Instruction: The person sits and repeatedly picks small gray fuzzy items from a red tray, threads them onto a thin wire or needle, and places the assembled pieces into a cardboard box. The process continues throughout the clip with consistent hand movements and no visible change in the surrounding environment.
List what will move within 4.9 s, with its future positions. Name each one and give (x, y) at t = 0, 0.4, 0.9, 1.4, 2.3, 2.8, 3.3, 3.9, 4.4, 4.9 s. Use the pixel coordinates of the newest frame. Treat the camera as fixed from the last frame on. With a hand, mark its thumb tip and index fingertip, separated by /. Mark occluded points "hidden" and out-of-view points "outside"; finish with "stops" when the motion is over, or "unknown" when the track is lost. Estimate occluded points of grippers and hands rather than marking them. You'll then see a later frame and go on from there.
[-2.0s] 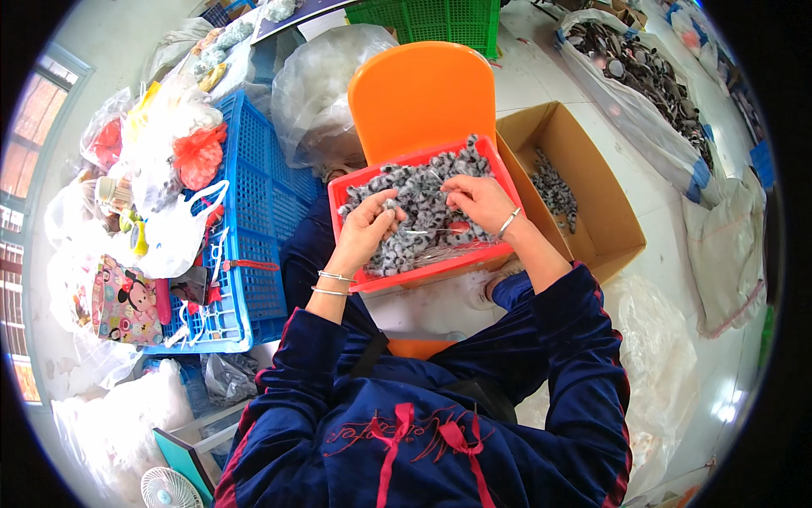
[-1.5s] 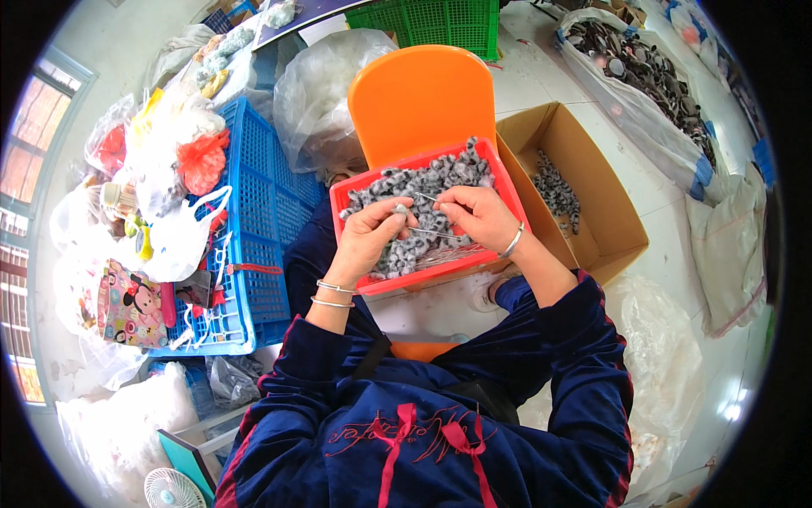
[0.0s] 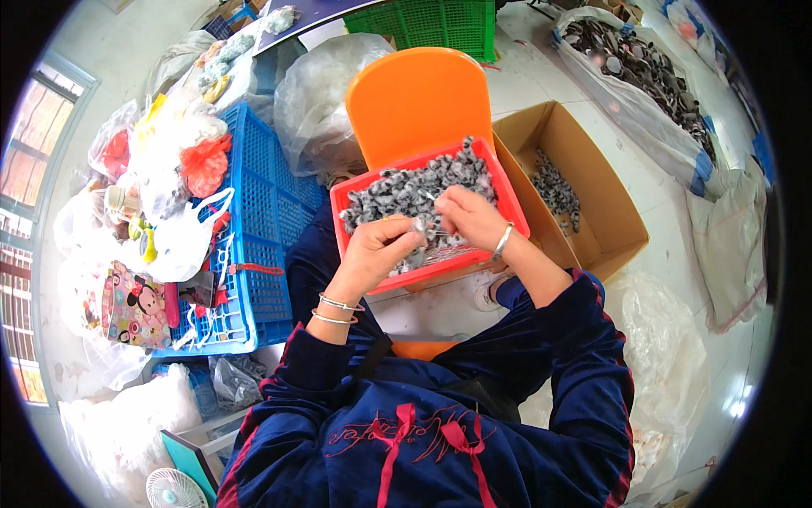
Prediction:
gray fuzzy striped strip: (416, 229) (402, 222) (403, 224) (413, 238) (404, 227) (430, 238) (429, 237) (428, 232) (428, 209) (430, 217)
thin metal wire: hidden (425, 220) (422, 223) (429, 232) (442, 215) hidden hidden hidden hidden hidden
left hand: (422, 242)/(428, 233) (398, 225)/(402, 216) (405, 226)/(405, 219) (420, 242)/(420, 238) (409, 231)/(408, 232) (431, 243)/(432, 241) (426, 239)/(426, 243) (426, 233)/(423, 237) (424, 217)/(424, 199) (430, 226)/(423, 193)
right hand: (435, 210)/(441, 220) (442, 224)/(448, 223) (441, 226)/(447, 225) (441, 238)/(447, 236) (474, 211)/(478, 214) (445, 235)/(446, 235) (443, 232)/(444, 232) (438, 228)/(442, 229) (439, 199)/(436, 214) (439, 205)/(436, 217)

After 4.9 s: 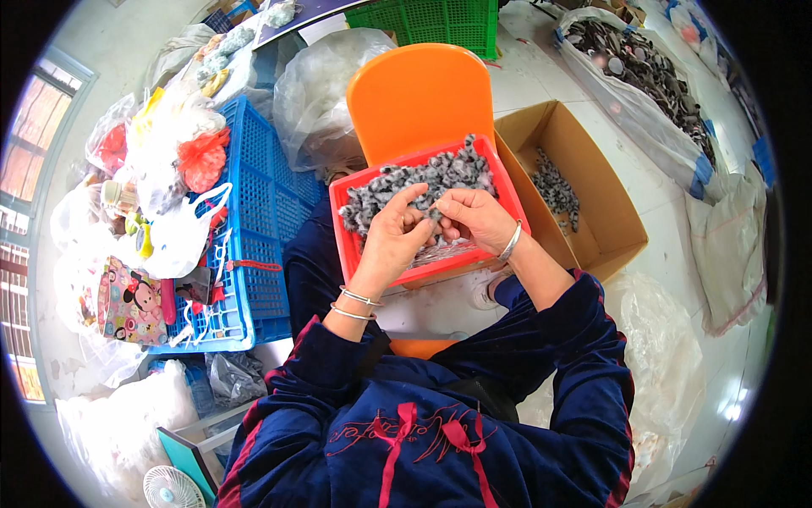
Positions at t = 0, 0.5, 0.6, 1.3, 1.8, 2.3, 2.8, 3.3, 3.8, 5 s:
gray fuzzy striped strip: (430, 215) (429, 219) (429, 219) (440, 215) (451, 207) hidden hidden hidden hidden hidden
gray fuzzy striped strip: hidden hidden hidden hidden hidden hidden hidden hidden (394, 209) (358, 206)
thin metal wire: hidden hidden hidden hidden hidden hidden hidden hidden (448, 173) (413, 214)
left hand: (430, 224)/(423, 191) (428, 222)/(420, 190) (429, 221)/(420, 189) (433, 226)/(433, 245) (445, 216)/(447, 232) (410, 208)/(411, 205) (418, 236)/(412, 232) (435, 243)/(425, 241) (403, 211)/(413, 212) (387, 197)/(392, 193)
right hand: (440, 203)/(436, 215) (433, 211)/(434, 218) (433, 209)/(433, 216) (449, 196)/(461, 219) (459, 191)/(474, 209) (533, 150)/(542, 163) (442, 239)/(446, 236) (479, 189)/(477, 192) (465, 191)/(454, 195) (429, 225)/(431, 226)

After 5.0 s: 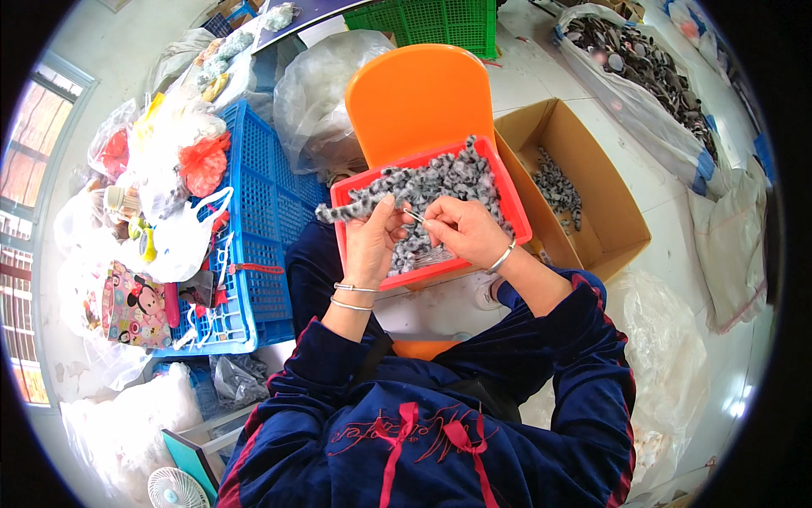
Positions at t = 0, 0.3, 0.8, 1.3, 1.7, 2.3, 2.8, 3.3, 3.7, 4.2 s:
gray fuzzy striped strip: (359, 208) (364, 211) (366, 213) (371, 213) (377, 214) (406, 193) (423, 193) (397, 198) (381, 200) (383, 200)
thin metal wire: (414, 216) (416, 215) (417, 215) (424, 224) hidden hidden hidden hidden (431, 218) (433, 216)
left hand: (388, 199)/(393, 195) (394, 201)/(402, 202) (399, 204)/(406, 202) (410, 216)/(412, 218) (411, 216)/(413, 225) (414, 227)/(429, 233) (437, 237)/(443, 238) (423, 222)/(424, 231) (408, 217)/(412, 224) (410, 215)/(416, 222)
right hand: (430, 227)/(432, 228) (430, 225)/(433, 224) (431, 225)/(435, 223) (435, 225)/(437, 224) (439, 226)/(438, 226) (439, 205)/(439, 210) (436, 214)/(445, 214) (452, 201)/(455, 208) (449, 220)/(452, 219) (448, 219)/(452, 219)

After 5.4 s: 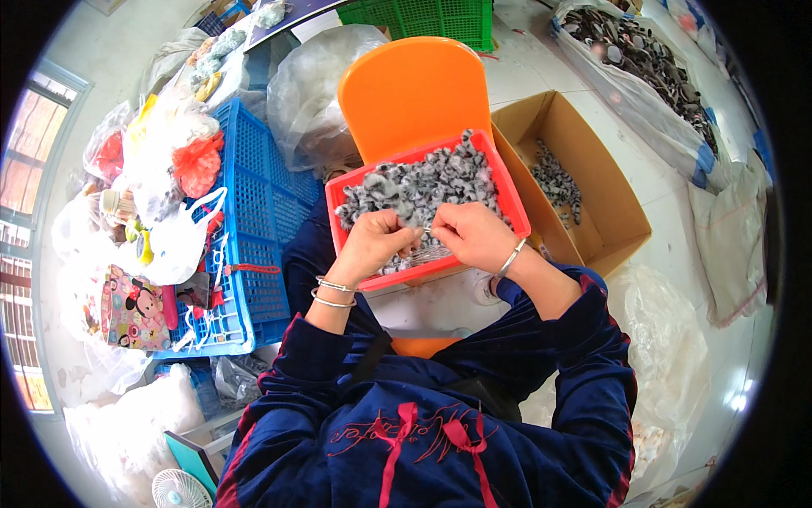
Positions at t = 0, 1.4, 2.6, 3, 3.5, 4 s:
gray fuzzy striped strip: (406, 211) (390, 183) (369, 211) (378, 219) stops
left hand: (418, 229)/(410, 239) (406, 211)/(407, 212) (397, 211)/(401, 208) (415, 216)/(419, 215) stops
right hand: (437, 229)/(441, 230) (430, 217)/(426, 208) (440, 224)/(447, 229) (438, 221)/(440, 226) stops

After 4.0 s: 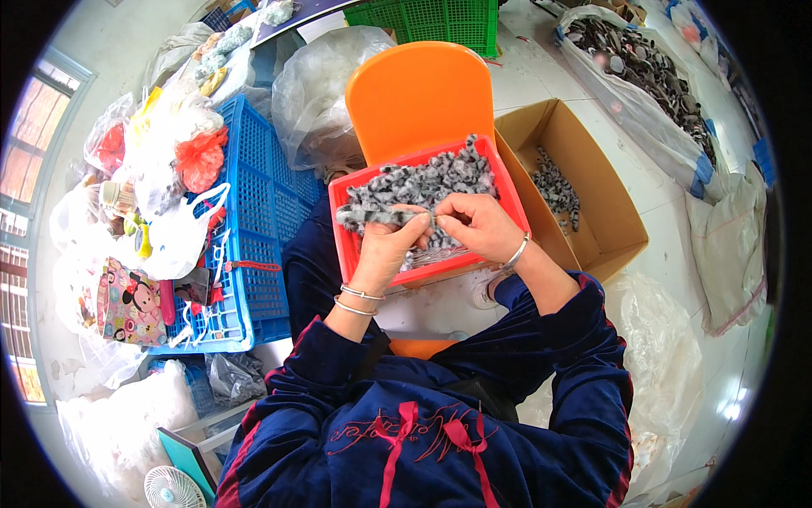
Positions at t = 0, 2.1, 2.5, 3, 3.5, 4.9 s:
gray fuzzy striped strip: (381, 217) (400, 228) (435, 196) hidden hidden hidden
left hand: (424, 218)/(425, 215) (438, 214)/(443, 189) (393, 188)/(423, 178) (408, 240)/(406, 229) (411, 237)/(400, 239) (413, 224)/(415, 215)
right hand: (441, 222)/(442, 225) (448, 203)/(447, 229) (473, 184)/(474, 200) (467, 207)/(473, 211) (450, 254)/(451, 252) (436, 212)/(434, 210)

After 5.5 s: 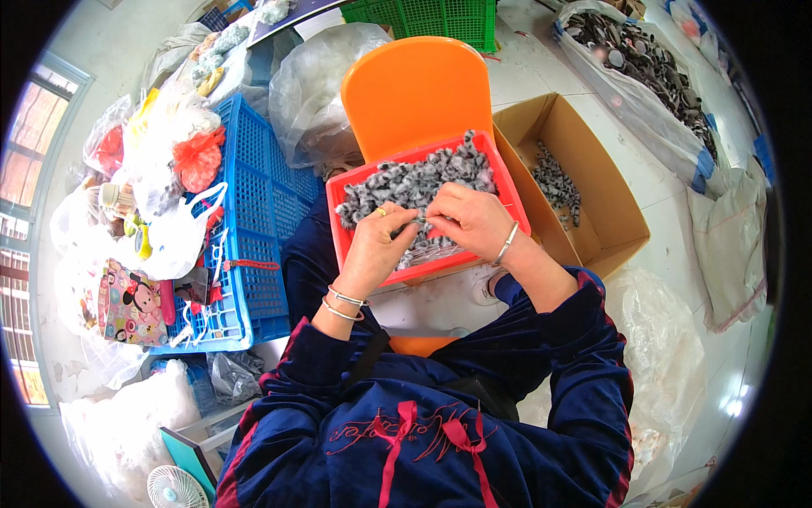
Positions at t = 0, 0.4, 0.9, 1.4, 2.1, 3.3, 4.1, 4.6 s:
gray fuzzy striped strip: (419, 222) (418, 225) (419, 243) (395, 236) (419, 236) (419, 223) stops
left hand: (416, 229)/(417, 215) (414, 232)/(415, 219) (420, 248)/(424, 240) (395, 237)/(396, 229) (414, 238)/(416, 229) (421, 214)/(417, 218) (413, 225)/(419, 212) (418, 225)/(407, 187)
right hand: (433, 220)/(436, 218) (432, 223)/(435, 221) (439, 240)/(434, 234) (461, 214)/(464, 212) (444, 230)/(446, 226) (430, 214)/(437, 217) (425, 207)/(430, 222) (427, 207)/(427, 222)

